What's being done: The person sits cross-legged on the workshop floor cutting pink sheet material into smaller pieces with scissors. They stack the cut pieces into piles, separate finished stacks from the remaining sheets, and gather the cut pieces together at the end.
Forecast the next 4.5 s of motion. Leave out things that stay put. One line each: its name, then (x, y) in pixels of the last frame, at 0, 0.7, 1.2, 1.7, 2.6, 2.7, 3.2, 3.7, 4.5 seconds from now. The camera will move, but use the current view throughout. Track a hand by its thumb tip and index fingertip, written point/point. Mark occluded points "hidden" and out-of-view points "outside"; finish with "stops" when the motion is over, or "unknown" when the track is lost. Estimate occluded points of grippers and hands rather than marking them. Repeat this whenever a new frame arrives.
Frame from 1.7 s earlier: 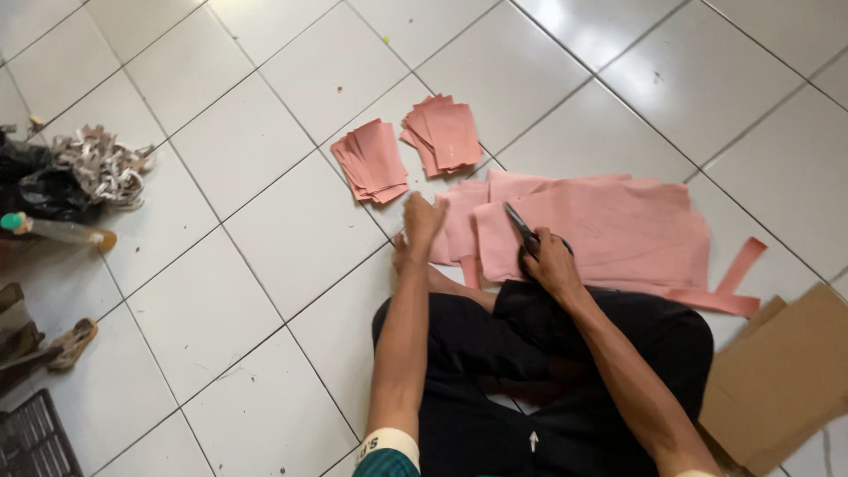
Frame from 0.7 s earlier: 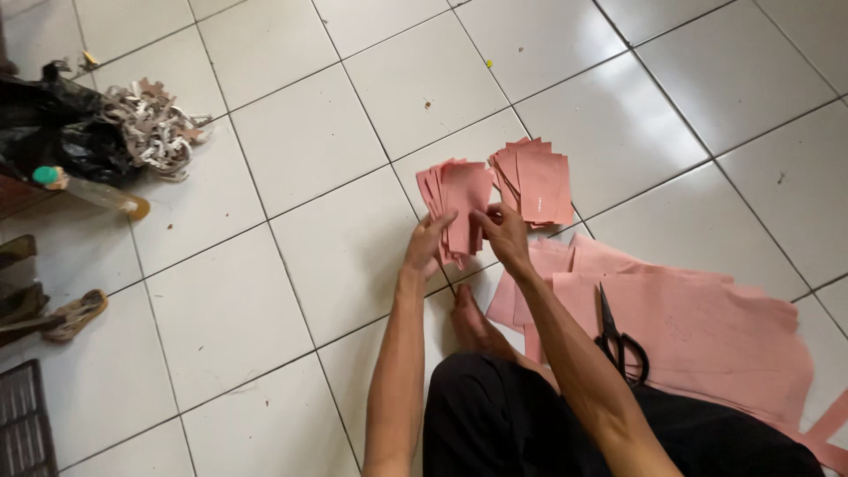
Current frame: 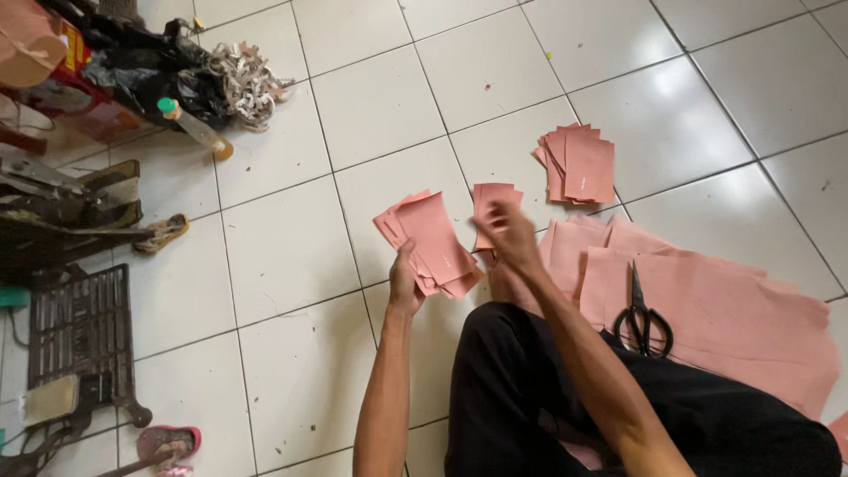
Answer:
stack of small pink pieces: (427, 244) (450, 247) (402, 252) (444, 248) (458, 254) (459, 254) (466, 253) (482, 249) (407, 261)
left hand: (411, 240)/(427, 232) (441, 245)/(450, 243) (386, 248)/(394, 243) (423, 244)/(437, 237) (449, 250)/(462, 241) (445, 247)/(455, 237) (474, 282)/(470, 253) (480, 275)/(478, 256) (414, 286)/(411, 269)
right hand: (473, 218)/(494, 200) (484, 225)/(484, 224) (551, 188)/(551, 182) (472, 231)/(482, 220) (512, 240)/(503, 249) (539, 229)/(517, 235) (522, 256)/(515, 250) (522, 281)/(532, 262) (528, 203)/(544, 191)

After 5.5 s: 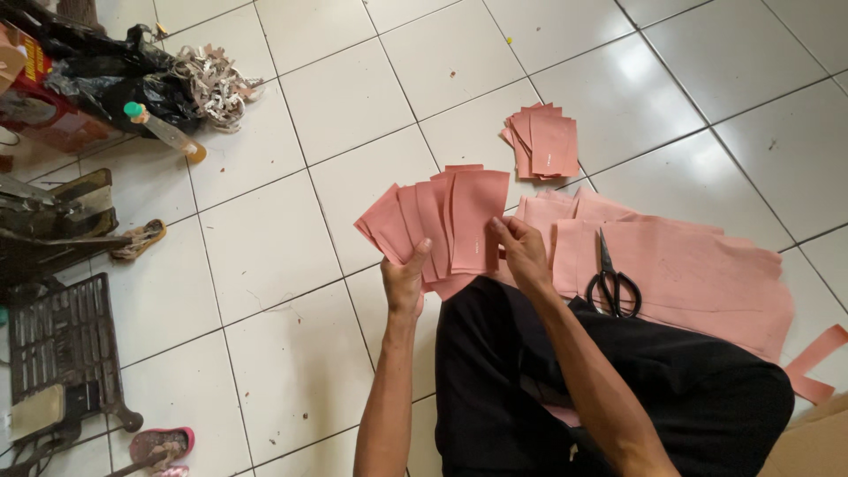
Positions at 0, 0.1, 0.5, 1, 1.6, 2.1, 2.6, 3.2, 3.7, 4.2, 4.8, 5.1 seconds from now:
stack of small pink pieces: (421, 232) (394, 235) (392, 236) (422, 228) (412, 235) (381, 247) (415, 236) (404, 242) (414, 238) (437, 241) (443, 256) (443, 260)
left hand: (425, 243)/(412, 226) (401, 245)/(388, 232) (399, 243)/(385, 230) (431, 242)/(419, 225) (425, 240)/(415, 229) (384, 247)/(384, 240) (399, 237)/(416, 234) (392, 238)/(405, 244) (386, 240)/(405, 229) (416, 234)/(433, 231) (424, 246)/(430, 266) (408, 245)/(433, 238)
right hand: (496, 221)/(487, 226) (508, 209)/(499, 210) (460, 195)/(479, 178) (478, 216)/(473, 220) (481, 225)/(477, 211) (489, 179)/(493, 175) (443, 235)/(450, 231) (500, 207)/(498, 209) (433, 225)/(443, 202) (455, 233)/(458, 219) (457, 227)/(458, 210) (459, 253)/(456, 246)

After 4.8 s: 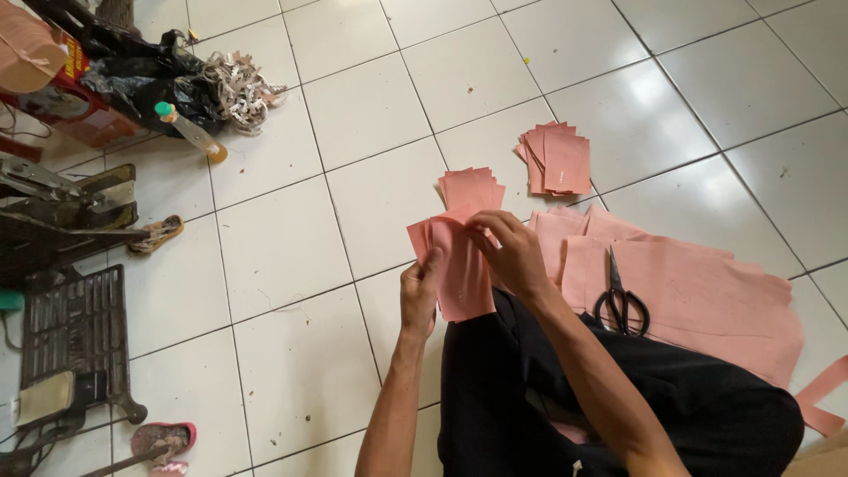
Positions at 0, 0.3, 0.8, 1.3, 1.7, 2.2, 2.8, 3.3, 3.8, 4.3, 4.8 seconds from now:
stack of small pink pieces: (453, 262) (454, 267) (443, 265) (409, 266) (429, 257) (455, 264) (456, 260) (394, 275) (456, 178) (465, 191) (463, 194)
left hand: (435, 252)/(440, 272) (420, 250)/(444, 245) (413, 254)/(430, 246) (375, 259)/(390, 250) (397, 244)/(414, 238) (418, 254)/(437, 243) (415, 243)/(423, 262) (361, 263)/(370, 265) (426, 146)/(435, 162) (489, 220)/(452, 209) (485, 214)/(472, 211)
right hand: (469, 234)/(471, 218) (470, 260)/(468, 253) (490, 244)/(488, 232) (479, 178)/(509, 156) (460, 247)/(462, 232) (481, 239)/(480, 226) (493, 229)/(488, 225) (495, 173)/(526, 161) (574, 305)/(578, 296) (618, 304)/(640, 288) (519, 208)/(520, 219)

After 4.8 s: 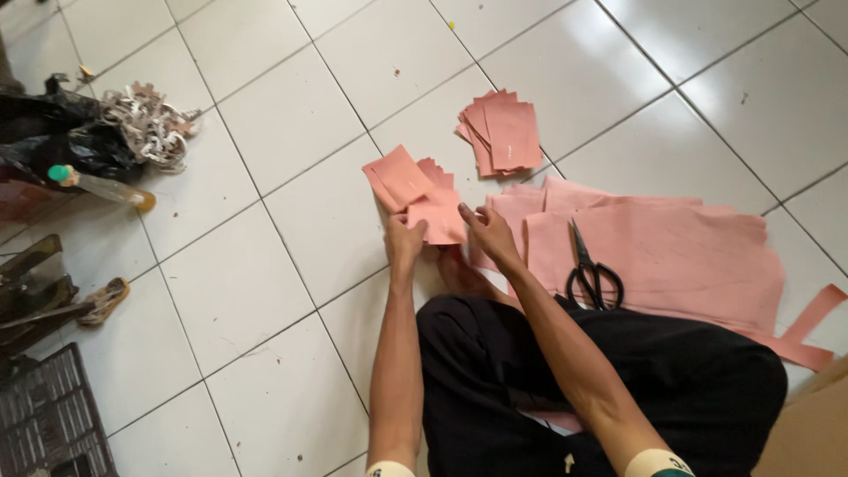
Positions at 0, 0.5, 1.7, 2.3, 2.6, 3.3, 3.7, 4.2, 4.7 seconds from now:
black scissors: (588, 270) (588, 270) (584, 265) (572, 263) (595, 250) outside outside outside outside
stack of small pink pieces: (408, 192) (410, 188) (417, 207) stops
long pink sheet: (639, 260) (639, 260) (639, 260) (634, 261) (630, 256) outside outside (759, 417) (723, 436)
left hand: (429, 215)/(417, 213) (402, 169)/(347, 146) (538, 233)/(531, 212) (549, 257)/(554, 239) (551, 267)/(554, 241) (837, 434)/(828, 430) (677, 374)/(728, 354) (680, 386)/(650, 363) (622, 391)/(616, 388)
right hand: (462, 204)/(467, 212) (485, 151)/(486, 148) (577, 282)/(592, 262) (556, 266)/(572, 252) (594, 248)/(605, 242) outside outside outside outside

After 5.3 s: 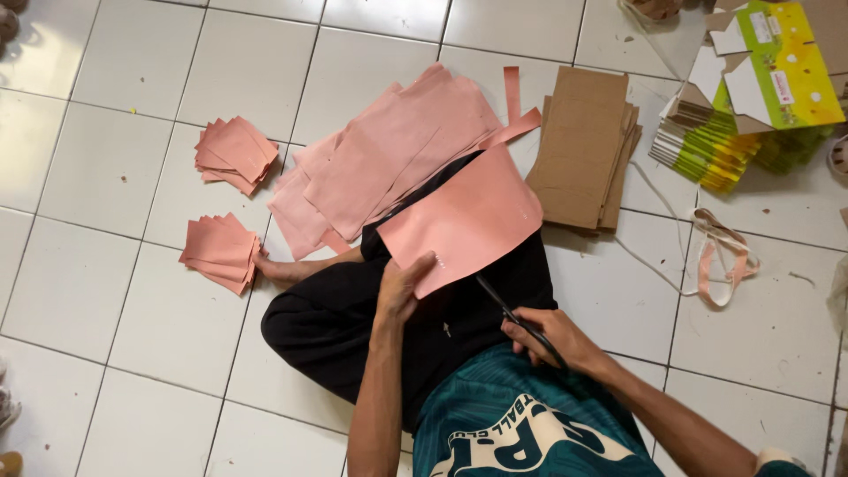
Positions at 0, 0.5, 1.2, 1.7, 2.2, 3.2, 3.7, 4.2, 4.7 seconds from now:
black scissors: (514, 318) (500, 307) (479, 283) (458, 261) (437, 242) (522, 237) (512, 301) (495, 278) (489, 278)
long pink sheet: (464, 223) (467, 229) (465, 224) (460, 218) (479, 198) (477, 205) (455, 202) (453, 206) (455, 213)
small pink cut piece: hidden hidden hidden hidden (403, 267) (245, 146) stops
left hand: (429, 257)/(425, 240) (438, 270)/(430, 248) (434, 275)/(429, 257) (426, 275)/(422, 256) (406, 281)/(401, 261) (466, 238)/(464, 233) (438, 238)/(435, 223) (443, 242)/(442, 226) (439, 240)/(439, 232)
right hand: (505, 325)/(511, 335) (489, 311)/(485, 315) (470, 290)/(483, 312) (452, 266)/(468, 290) (434, 242)/(439, 262) (512, 239)/(505, 243) (505, 303)/(502, 316) (485, 284)/(493, 300) (479, 284)/(491, 300)

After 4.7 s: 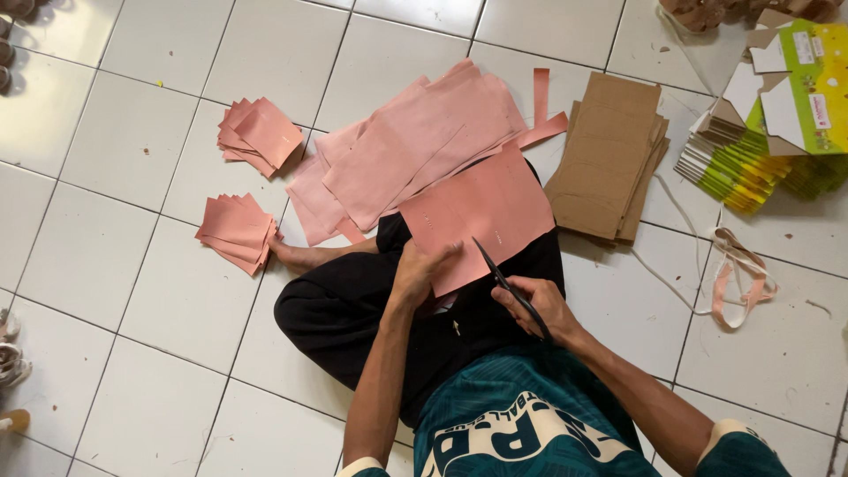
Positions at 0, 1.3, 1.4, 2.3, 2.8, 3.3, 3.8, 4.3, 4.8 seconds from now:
black scissors: (504, 284) (477, 253) (476, 254) (516, 250) (540, 283) (503, 258) (511, 266) (508, 266) (509, 259)
long pink sheet: (477, 217) (501, 207) (501, 207) (488, 209) (492, 210) (450, 175) (476, 204) (483, 215) (490, 223)
small pink cut piece: hidden (443, 263) (442, 264) (228, 218) stops
left hand: (458, 243)/(458, 234) (448, 249)/(447, 238) (447, 251)/(445, 239) (290, 220)/(245, 238) (478, 221)/(476, 218) (440, 198)/(437, 190) (468, 223)/(467, 222) (471, 221)/(470, 220) (480, 230)/(480, 231)
right hand: (494, 290)/(504, 306) (469, 262)/(472, 270) (468, 262)/(472, 270) (506, 253)/(500, 262) (527, 290)/(528, 298) (490, 268)/(485, 260) (500, 272)/(501, 285) (502, 267)/(501, 286) (502, 262)/(504, 283)

